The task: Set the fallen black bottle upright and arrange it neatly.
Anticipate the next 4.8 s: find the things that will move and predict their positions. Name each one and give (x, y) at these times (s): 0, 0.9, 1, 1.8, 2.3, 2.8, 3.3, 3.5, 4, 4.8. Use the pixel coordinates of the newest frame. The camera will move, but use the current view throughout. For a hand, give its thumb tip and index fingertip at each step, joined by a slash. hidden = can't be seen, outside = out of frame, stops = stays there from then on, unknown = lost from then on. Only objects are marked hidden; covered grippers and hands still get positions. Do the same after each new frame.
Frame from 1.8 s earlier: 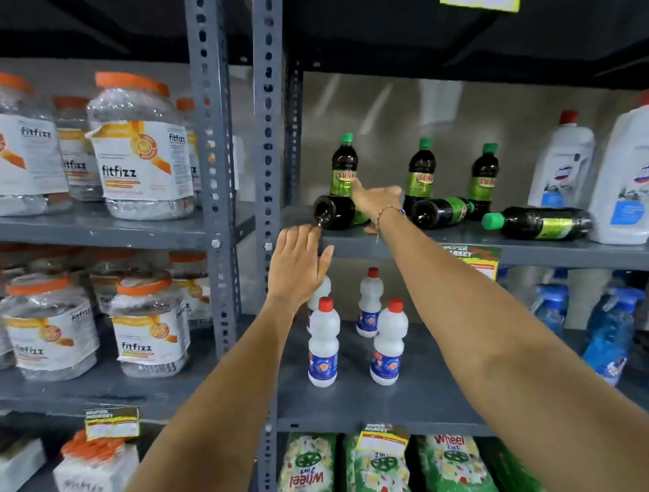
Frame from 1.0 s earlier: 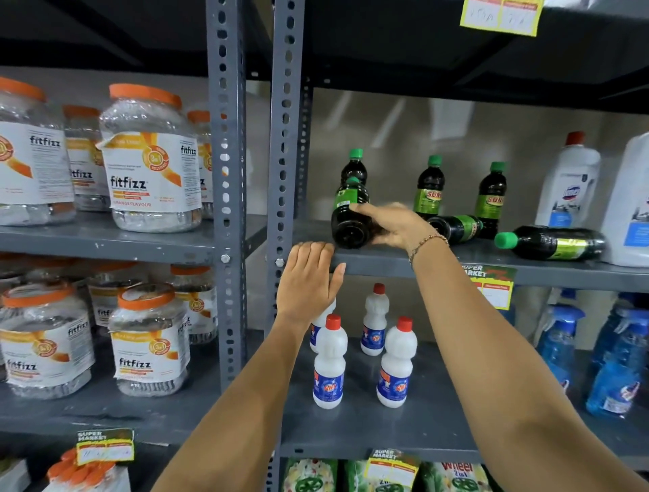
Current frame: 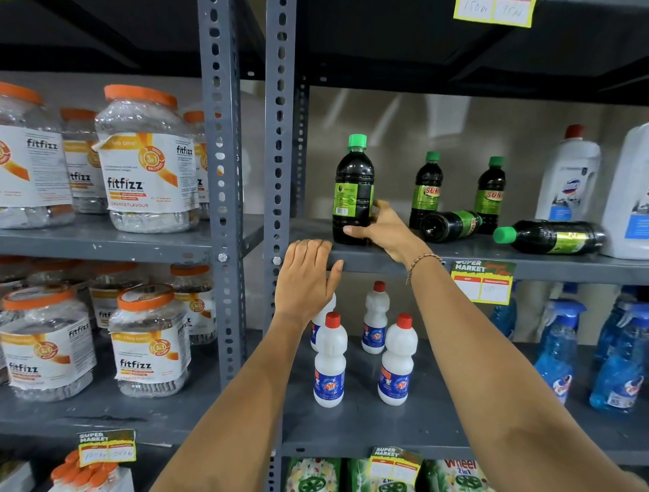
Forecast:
left hand: (336, 259)/(322, 246) (337, 259)/(322, 247) (336, 260)/(322, 247) (336, 259)/(322, 248) (336, 260)/(322, 248) (340, 249)/(324, 255) (347, 226)/(326, 217) (353, 226)/(338, 218) (362, 228)/(347, 219) (362, 233)/(343, 218)
right hand: (345, 235)/(368, 207) (343, 233)/(351, 218) (334, 233)/(351, 217) (332, 232)/(369, 206) (342, 235)/(366, 214) (341, 234)/(363, 217) (350, 236)/(356, 220) (359, 235)/(357, 219) (369, 235)/(365, 220) (373, 239)/(367, 222)

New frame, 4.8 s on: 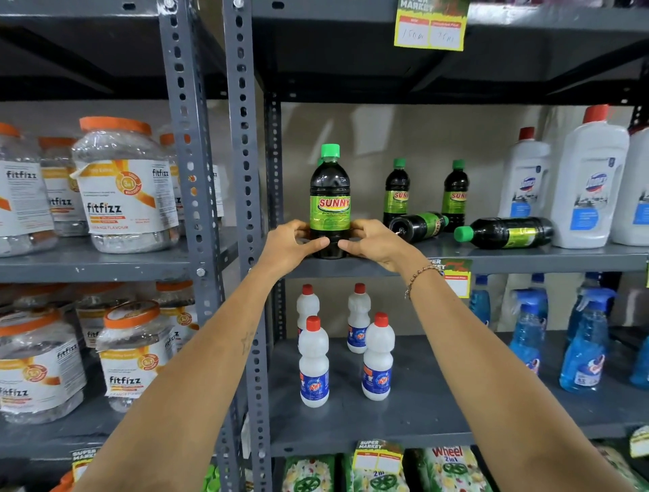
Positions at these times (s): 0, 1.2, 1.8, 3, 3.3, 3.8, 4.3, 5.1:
black bottle with green cap: (419, 226) (419, 226) (426, 227) (421, 201) (419, 202) (421, 202) stops
left hand: (329, 241)/(313, 228) (394, 258)/(378, 258) (394, 256)/(381, 254) (399, 249)/(388, 256) (400, 247)/(386, 257) (397, 251)/(382, 257) stops
right hand: (340, 246)/(336, 230) (410, 205)/(441, 204) (402, 218)/(419, 215) (410, 237)/(422, 205) (411, 238)/(411, 218) (409, 238)/(418, 219) (408, 238)/(423, 219) (409, 236)/(427, 218)

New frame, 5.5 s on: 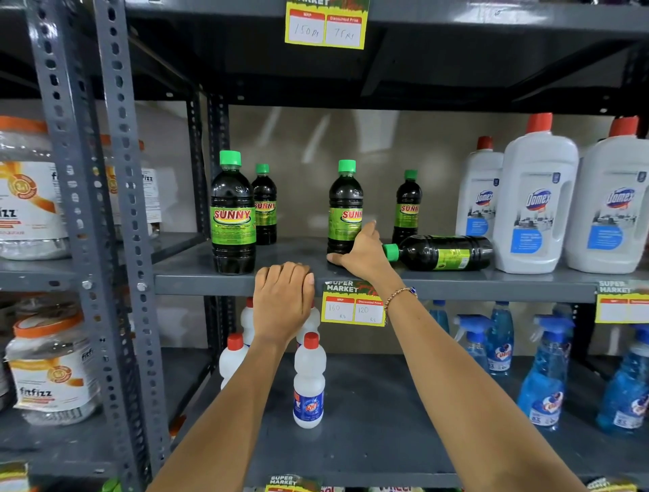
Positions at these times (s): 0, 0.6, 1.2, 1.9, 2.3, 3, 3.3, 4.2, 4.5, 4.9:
left hand: (303, 272)/(298, 275) (305, 273)/(301, 276) (317, 248)/(308, 251) (353, 245)/(339, 241) (358, 251)/(339, 241) (355, 252)/(337, 242) (349, 252)/(329, 245) (416, 275)/(404, 278) (416, 276)/(400, 283) (416, 274)/(401, 283)
right hand: (328, 258)/(371, 224) (330, 258)/(364, 229) (340, 251)/(357, 243) (348, 251)/(356, 246) (353, 260)/(356, 251) (355, 262)/(358, 248) (355, 263)/(360, 249) (448, 260)/(443, 224) (445, 275)/(435, 238) (436, 266)/(435, 239)

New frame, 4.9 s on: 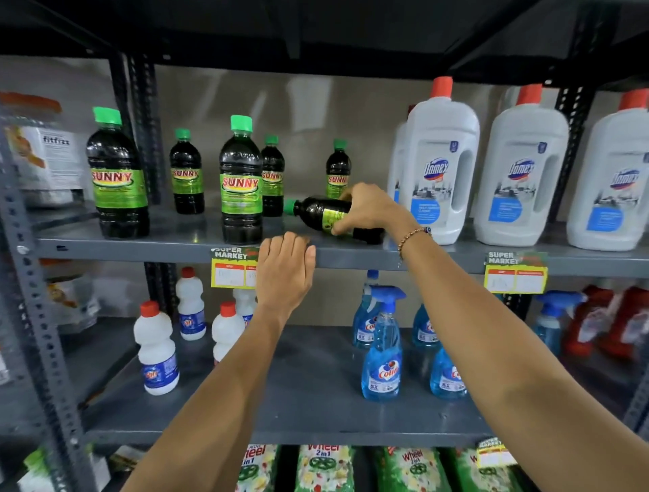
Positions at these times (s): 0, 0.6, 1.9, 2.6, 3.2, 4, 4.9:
black bottle with green cap: (333, 218) (342, 187) stops
left hand: (305, 243)/(296, 252) (306, 242)/(297, 252) (306, 242)/(299, 251) (306, 243)/(299, 250) (307, 244)/(300, 250) (339, 220)/(326, 211) (342, 227)/(326, 209)
right hand: (331, 235)/(342, 210) (319, 205)/(353, 192) (323, 228)/(353, 207) (317, 236)/(340, 216) (318, 233)/(332, 215) (345, 230)/(349, 217) (349, 234)/(355, 219)

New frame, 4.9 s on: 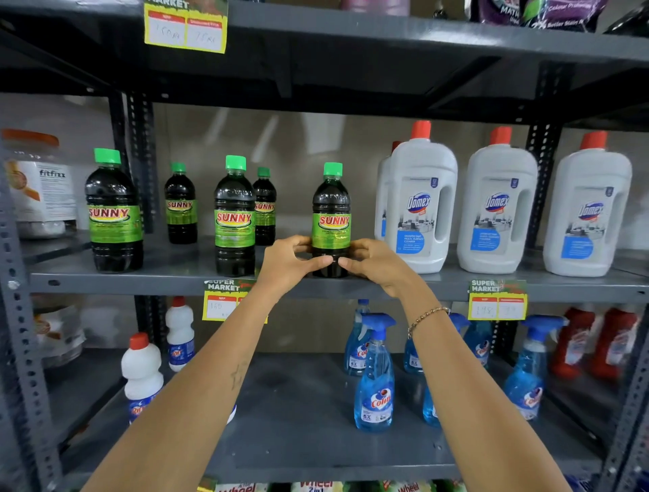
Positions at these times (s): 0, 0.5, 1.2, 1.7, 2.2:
left hand: (332, 258)/(316, 240) (332, 259)/(316, 238) (317, 261)/(305, 245) (220, 238)/(196, 226) (231, 248)/(227, 242)
right hand: (339, 264)/(345, 248) (339, 264)/(346, 247) (358, 257)/(361, 250) (271, 237)/(274, 230) (239, 259)/(249, 246)

